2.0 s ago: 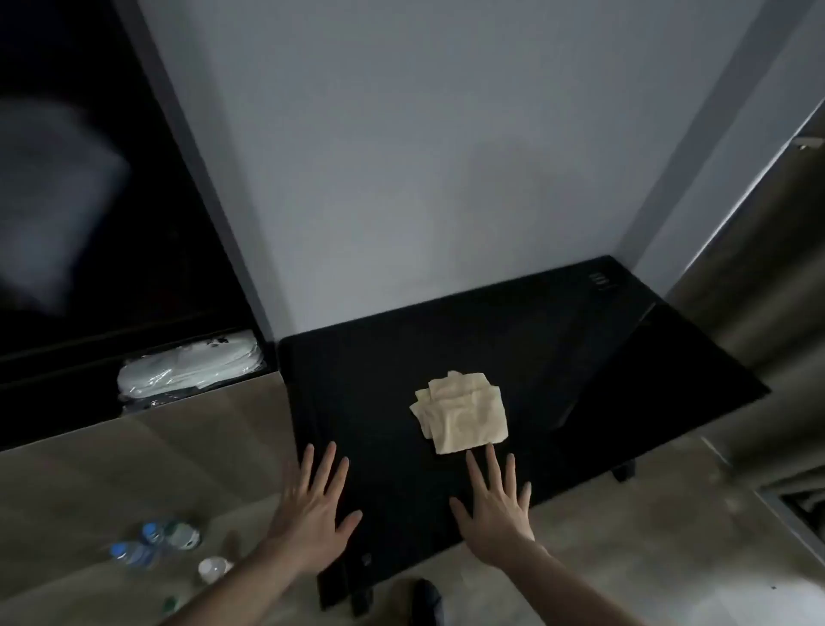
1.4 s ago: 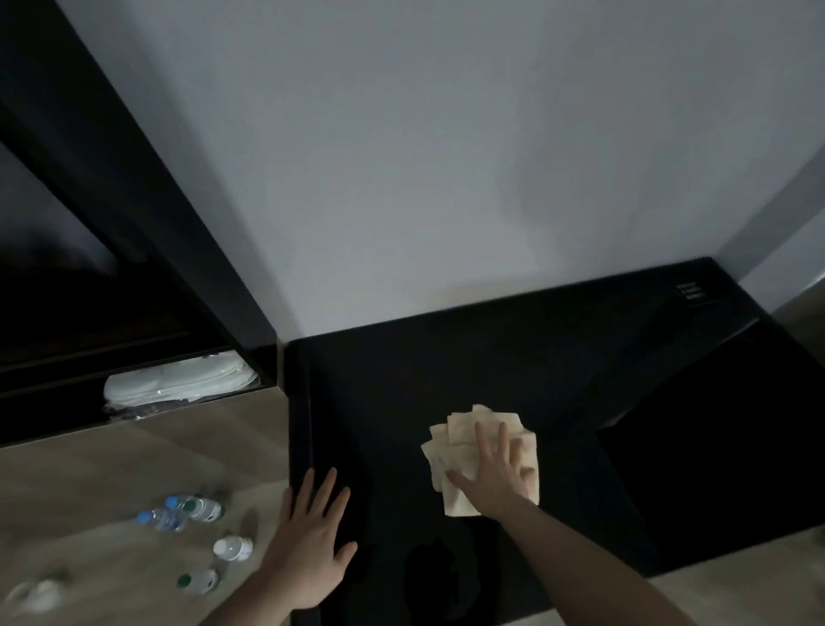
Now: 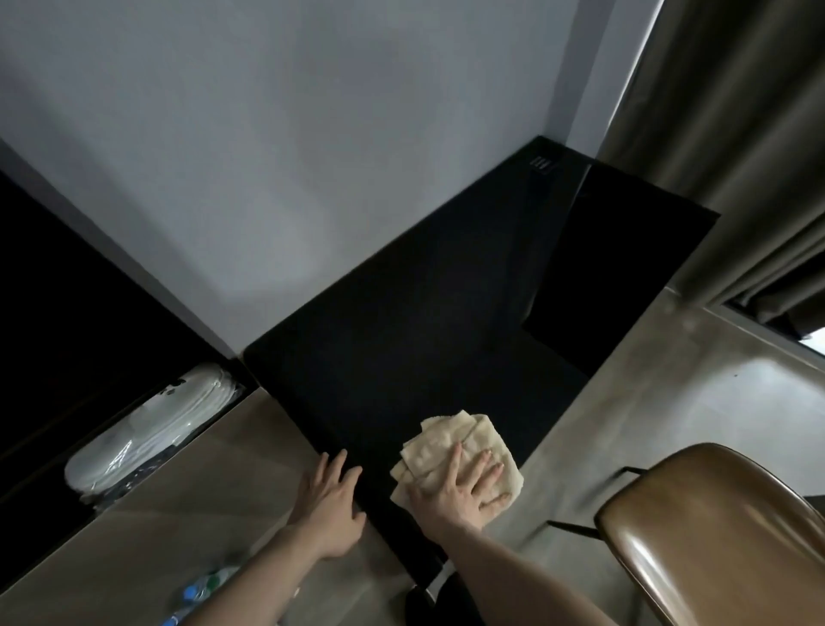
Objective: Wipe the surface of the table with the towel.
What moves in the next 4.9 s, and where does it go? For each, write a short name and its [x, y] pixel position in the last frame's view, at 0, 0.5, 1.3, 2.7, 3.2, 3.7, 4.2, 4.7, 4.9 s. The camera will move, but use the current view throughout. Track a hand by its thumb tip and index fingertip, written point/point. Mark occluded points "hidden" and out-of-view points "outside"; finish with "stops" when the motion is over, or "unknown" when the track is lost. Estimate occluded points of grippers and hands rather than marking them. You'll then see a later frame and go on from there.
folded beige towel: [456, 467] [494, 428] [576, 331] [678, 218] [696, 193] [660, 239] [631, 260] [630, 258] [614, 273]
left hand: [365, 505]/[358, 459] [402, 469]/[399, 420] [493, 382]/[492, 337] [603, 275]/[586, 238] [599, 278]/[586, 236] [554, 313]/[534, 272] [509, 356]/[491, 306] [509, 354]/[490, 305] [495, 361]/[480, 319]
right hand: [412, 476]/[463, 442] [451, 448]/[498, 409] [532, 348]/[576, 325] [641, 235]/[676, 220] [660, 205]/[699, 191] [621, 256]/[650, 241] [589, 279]/[625, 259] [589, 279]/[620, 260] [575, 293]/[606, 272]

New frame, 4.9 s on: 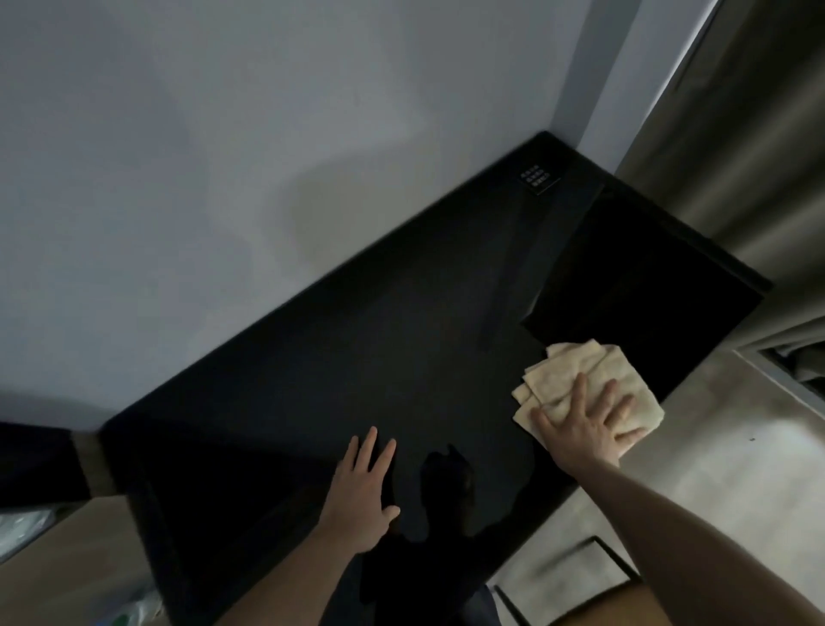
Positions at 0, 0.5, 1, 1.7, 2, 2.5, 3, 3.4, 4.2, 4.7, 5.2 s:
folded beige towel: [588, 400] [397, 563] [388, 575] outside outside outside [440, 561] [489, 494] [575, 373] [641, 289] [686, 235]
left hand: [400, 503]/[392, 434] outside/[215, 556] outside/[208, 559] outside/[190, 578] outside/[193, 576] [233, 586]/[252, 525] [350, 542]/[361, 475] [350, 540]/[369, 447] [444, 408]/[426, 343] [516, 321]/[491, 282] [536, 309]/[516, 270]
right hand: [533, 408]/[584, 376] [342, 588]/[397, 526] [319, 572]/[396, 514] outside outside [262, 612]/[350, 597] [375, 538]/[455, 510] [427, 476]/[500, 450] [518, 353]/[583, 337] [588, 282]/[638, 258] [634, 234]/[677, 209]

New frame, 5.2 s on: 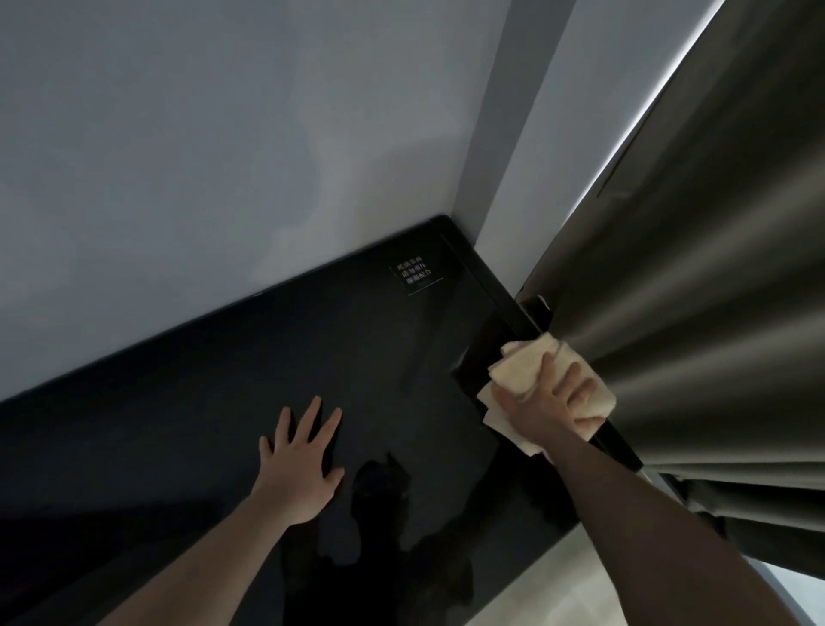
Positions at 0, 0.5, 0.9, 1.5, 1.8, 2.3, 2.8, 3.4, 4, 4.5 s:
folded beige towel: [547, 395] [434, 494] [339, 575] [317, 570] outside outside outside outside outside outside
left hand: [344, 464]/[335, 403] [184, 608]/[171, 530] outside/[71, 612] outside outside outside outside outside outside outside
right hand: [488, 382]/[548, 356] [363, 495]/[426, 455] [261, 582]/[344, 514] [239, 579]/[315, 520] outside/[173, 613] outside outside outside outside outside

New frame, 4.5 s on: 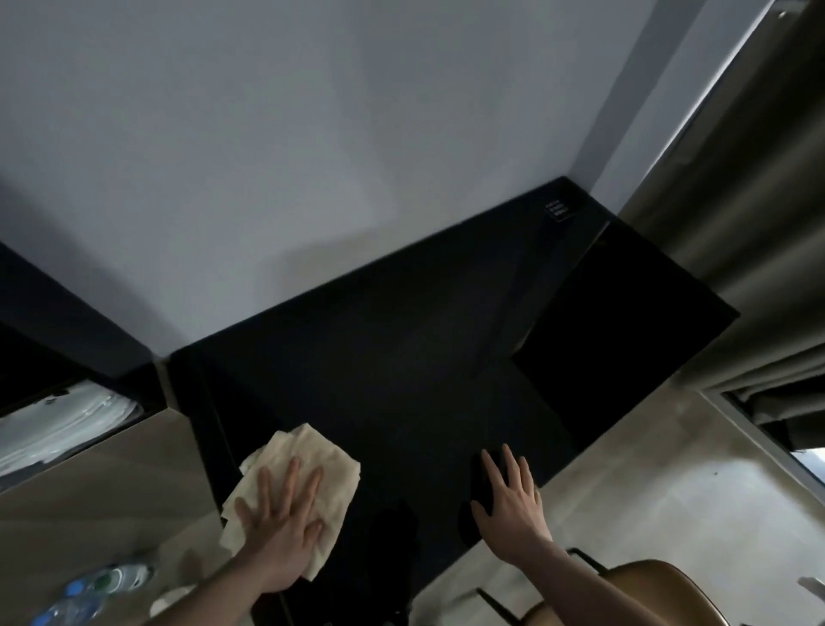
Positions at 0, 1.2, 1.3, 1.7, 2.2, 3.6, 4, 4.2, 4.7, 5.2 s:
folded beige towel: [293, 499] [438, 384] [452, 381] [495, 348] [556, 295] [637, 234] [612, 252] [632, 245] [627, 245] [577, 273]
left hand: [318, 499]/[304, 465] [473, 386]/[440, 361] [484, 384]/[451, 358] [529, 341]/[494, 332] [587, 292]/[552, 281] [569, 352]/[518, 328] [573, 360]/[506, 314] [571, 363]/[507, 314] [570, 363]/[506, 314] [502, 387]/[467, 338]
right hand: [473, 494]/[488, 443] [575, 375]/[565, 338] [578, 369]/[568, 332] [602, 329]/[596, 296] [641, 287]/[628, 259] [612, 246]/[614, 223] [597, 270]/[593, 241] [610, 258]/[615, 230] [596, 255]/[610, 231] [542, 285]/[559, 258]

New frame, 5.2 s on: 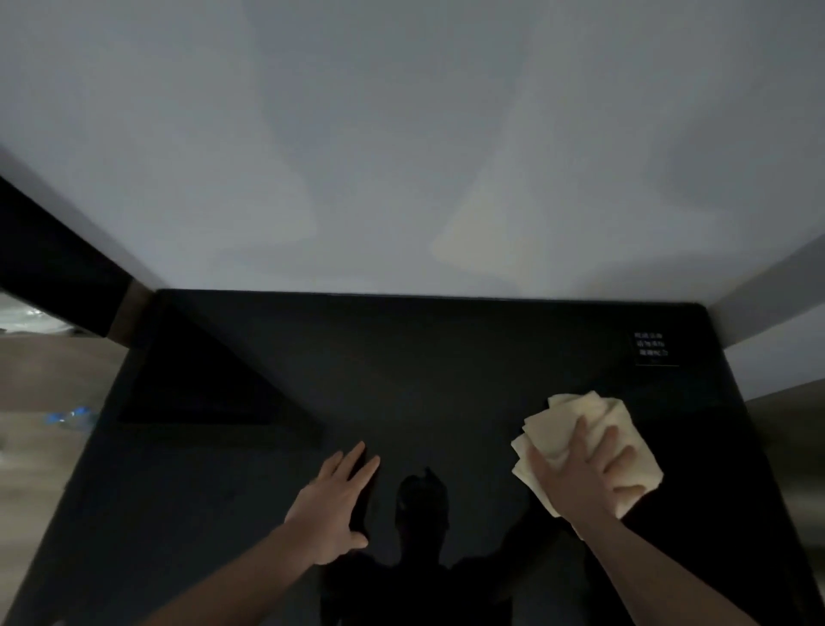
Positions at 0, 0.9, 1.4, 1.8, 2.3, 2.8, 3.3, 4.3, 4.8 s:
folded beige towel: [586, 459] [452, 455] [293, 434] [159, 422] [96, 427] [124, 404] [136, 407] [323, 422] [383, 425]
left hand: [364, 537]/[374, 449] [218, 544]/[252, 449] [100, 482]/[101, 417] [48, 488]/[79, 429] [66, 469]/[87, 407] [151, 432]/[151, 371] [178, 428]/[160, 378] [371, 446]/[350, 399] [422, 455]/[410, 404]
right hand: [524, 443]/[582, 420] [397, 440]/[460, 418] [242, 426]/[307, 399] [105, 430]/[164, 386] [112, 454]/[138, 396] [238, 502]/[276, 446] [257, 518]/[282, 459] [482, 530]/[500, 474] [553, 515]/[569, 463]

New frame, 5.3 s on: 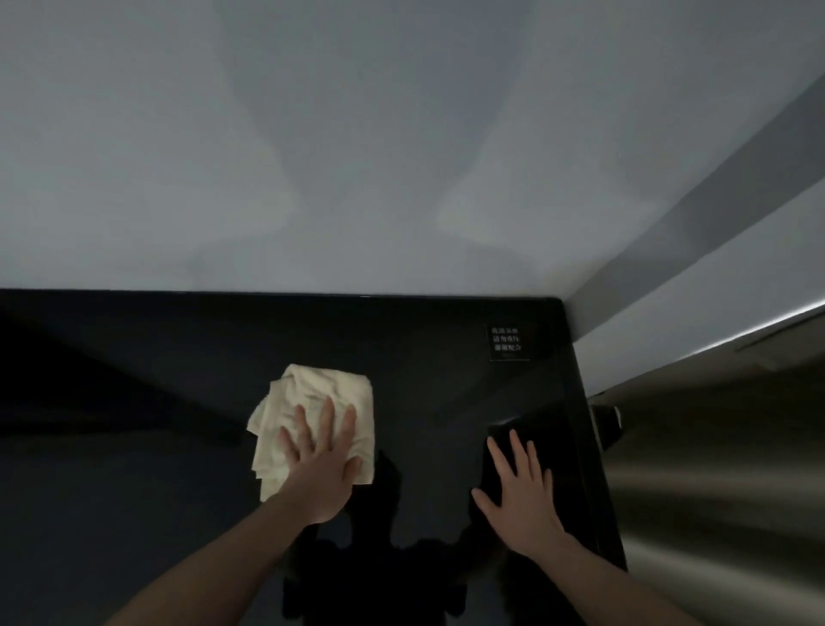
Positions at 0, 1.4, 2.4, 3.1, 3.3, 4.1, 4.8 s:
folded beige towel: [313, 430] [560, 404] [469, 401] [399, 390] [333, 393] [227, 398] outside
left hand: [361, 454]/[344, 406] [366, 458]/[337, 397] [279, 499]/[245, 417] [156, 481]/[134, 421] [97, 493]/[88, 425] outside outside
right hand: [476, 483]/[496, 432] [530, 403]/[570, 363] [426, 398]/[472, 355] [350, 381]/[403, 353] [286, 384]/[342, 354] [175, 388]/[237, 356] outside

